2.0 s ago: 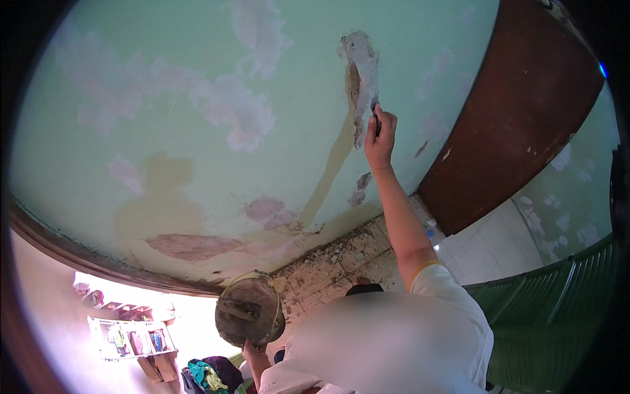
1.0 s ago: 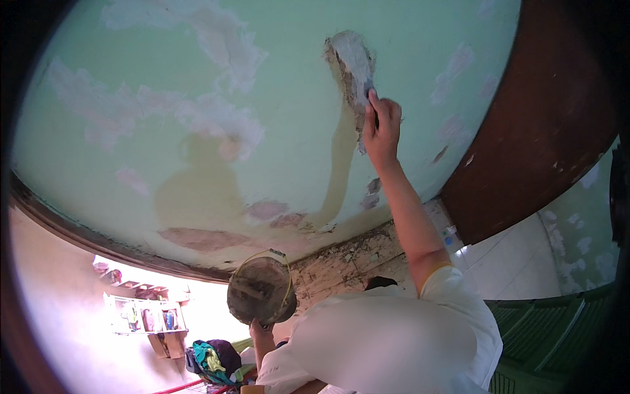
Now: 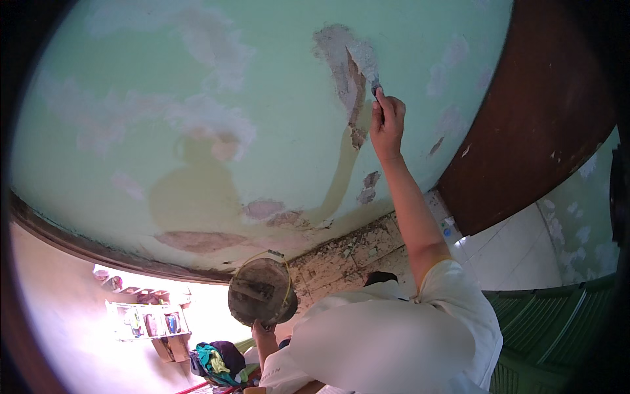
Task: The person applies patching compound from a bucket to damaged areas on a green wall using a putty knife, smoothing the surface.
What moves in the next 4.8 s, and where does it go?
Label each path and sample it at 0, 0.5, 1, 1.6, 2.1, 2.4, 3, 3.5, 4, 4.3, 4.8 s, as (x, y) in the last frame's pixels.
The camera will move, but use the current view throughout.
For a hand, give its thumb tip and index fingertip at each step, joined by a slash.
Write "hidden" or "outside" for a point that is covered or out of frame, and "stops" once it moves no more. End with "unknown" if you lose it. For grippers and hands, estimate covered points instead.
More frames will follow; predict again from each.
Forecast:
bucket with yellow handle: (262, 293) (261, 286) (269, 285) (279, 273) (283, 273) (280, 273) (268, 294) stops
putty knife with black handle: (372, 77) (373, 86) (282, 265) (285, 270) (286, 273) (293, 239) (387, 96) (369, 96) (353, 106) (354, 115) (363, 102)
left hand: (260, 320)/(257, 316) (258, 315)/(255, 311) (263, 314)/(258, 311) (275, 304)/(271, 301) (275, 303)/(271, 300) (270, 306)/(265, 301) (266, 318)/(261, 316) stops
right hand: (376, 110)/(379, 94) (377, 117)/(378, 102) (302, 260)/(300, 255) (287, 298)/(290, 297) (294, 259)/(299, 263) (317, 228)/(315, 233) (391, 124)/(395, 114) (366, 123)/(372, 112) (356, 135)/(360, 126) (354, 142)/(359, 133) (359, 130)/(364, 121)

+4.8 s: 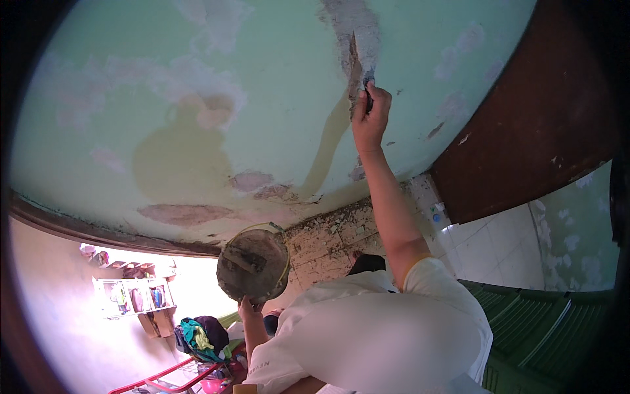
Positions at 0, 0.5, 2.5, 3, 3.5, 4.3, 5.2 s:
bucket with yellow handle: (252, 266) (255, 264) (258, 264) (257, 259) (263, 257) (264, 258) (263, 262)
putty knife with black handle: (368, 69) (363, 49) (354, 115) (328, 153) (263, 259) hidden (280, 238)
left hand: (250, 295)/(245, 292) (252, 295)/(247, 291) (255, 294)/(250, 290) (249, 289)/(246, 284) (257, 289)/(252, 284) stops
right hand: (361, 98)/(368, 89) (357, 82)/(366, 71) (353, 139)/(358, 130) (336, 179)/(336, 169) (269, 263)/(267, 260) (284, 273)/(285, 272) (302, 226)/(303, 231)

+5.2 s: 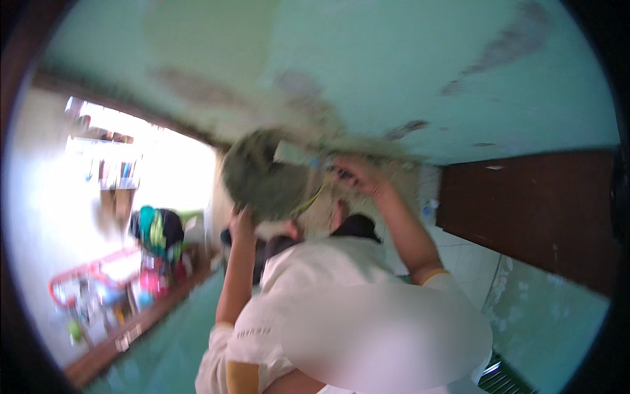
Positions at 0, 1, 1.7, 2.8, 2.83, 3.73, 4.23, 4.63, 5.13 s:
bucket with yellow handle: (270, 175) (242, 187) (242, 189) (244, 193) (245, 192) (246, 191) (243, 193) (242, 193) (233, 194)
putty knife with black handle: (310, 161) (486, 72) (467, 92) (473, 86) (474, 88) (506, 84) (445, 110) (441, 117) (428, 102)
left hand: (251, 204)/(246, 196) (230, 213)/(229, 210) (236, 219)/(236, 214) (244, 228)/(235, 220) (244, 229)/(235, 220) (246, 228)/(237, 218) (233, 222)/(232, 218) (231, 221)/(230, 216) (215, 218)/(216, 216)
right hand: (341, 160)/(337, 165) (473, 94)/(485, 88) (457, 106)/(472, 103) (465, 101)/(479, 96) (463, 104)/(477, 100) (491, 97)/(505, 95) (433, 129)/(444, 123) (427, 133)/(437, 128) (414, 114)/(424, 111)

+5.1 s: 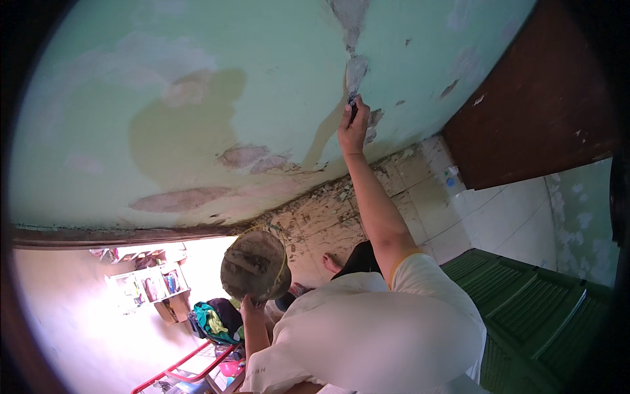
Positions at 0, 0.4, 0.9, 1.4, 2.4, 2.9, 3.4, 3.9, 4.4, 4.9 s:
bucket with yellow handle: (255, 266) (252, 264) (253, 261) (256, 263) (254, 259) (256, 258) (254, 262) (254, 257) (253, 259) (257, 251)
putty knife with black handle: (353, 87) (360, 94) (359, 99) (354, 88) (345, 81) (335, 87) (333, 96) (331, 93) (316, 104) (274, 239)
left hand: (248, 294)/(250, 291) (247, 294)/(245, 289) (249, 293)/(247, 286) (250, 292)/(249, 287) (249, 290)/(247, 284) (249, 287)/(249, 281) (249, 292)/(248, 285) (247, 286)/(247, 281) (246, 286)/(246, 281) (249, 280)/(245, 274)
right hand: (348, 107)/(357, 97) (351, 114)/(361, 106) (346, 120)/(356, 112) (342, 110)/(354, 102) (334, 102)/(347, 95) (325, 110)/(337, 101) (321, 120)/(332, 111) (319, 114)/(330, 106) (306, 131)/(313, 123) (284, 241)/(287, 233)

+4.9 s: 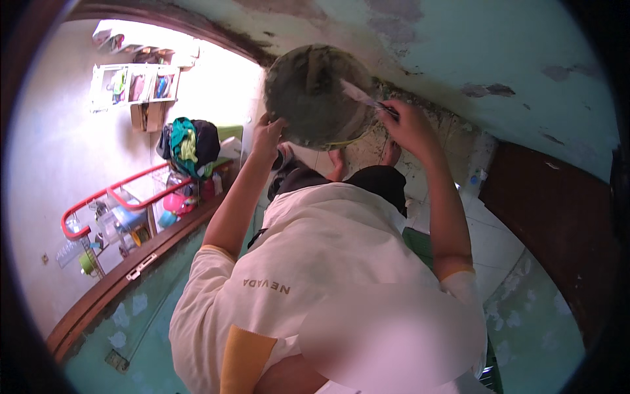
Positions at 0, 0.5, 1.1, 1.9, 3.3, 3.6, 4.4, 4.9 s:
bucket with yellow handle: (318, 96) (337, 102) (346, 102) (328, 96) (275, 102) (279, 102) (286, 98) (284, 97)
putty knife with black handle: (367, 99) (352, 105) (338, 110) (446, 85) (546, 55) (544, 72) (544, 77) (545, 79)
left hand: (284, 121)/(282, 111) (302, 128)/(298, 118) (312, 129)/(305, 118) (294, 124)/(291, 114) (254, 135)/(254, 124) (257, 135)/(257, 124) (262, 128)/(263, 118) (259, 128)/(261, 118)
right hand: (382, 111)/(386, 105) (345, 128)/(346, 128) (335, 109)/(341, 114) (468, 111)/(459, 110) (526, 44)/(531, 51) (528, 63)/(531, 69) (522, 70)/(528, 76) (525, 81)/(532, 86)

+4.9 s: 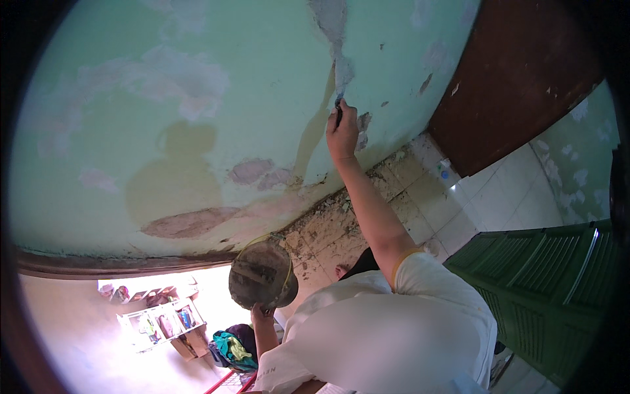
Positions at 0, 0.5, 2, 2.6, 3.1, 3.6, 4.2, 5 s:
bucket with yellow handle: (263, 276) (264, 273) (281, 267) (314, 235) (325, 232) (334, 230) (369, 201) (383, 190)
putty knife with black handle: (340, 89) (344, 90) (396, 164) (412, 172) (429, 169) (413, 184) (395, 188) hidden
left hand: (264, 306)/(261, 299) (265, 303)/(261, 296) (282, 295)/(278, 289) (310, 265)/(309, 261) (315, 256)/(312, 254) (322, 250)/(319, 249) (354, 217)/(352, 216) (372, 201)/(368, 201)
right hand: (335, 113)/(343, 105) (344, 114)/(350, 106) (399, 174)/(403, 172) (415, 175)/(417, 178) (432, 173)/(434, 177) (417, 188)/(420, 190) (403, 188)/(402, 185) (393, 190)/(393, 191)

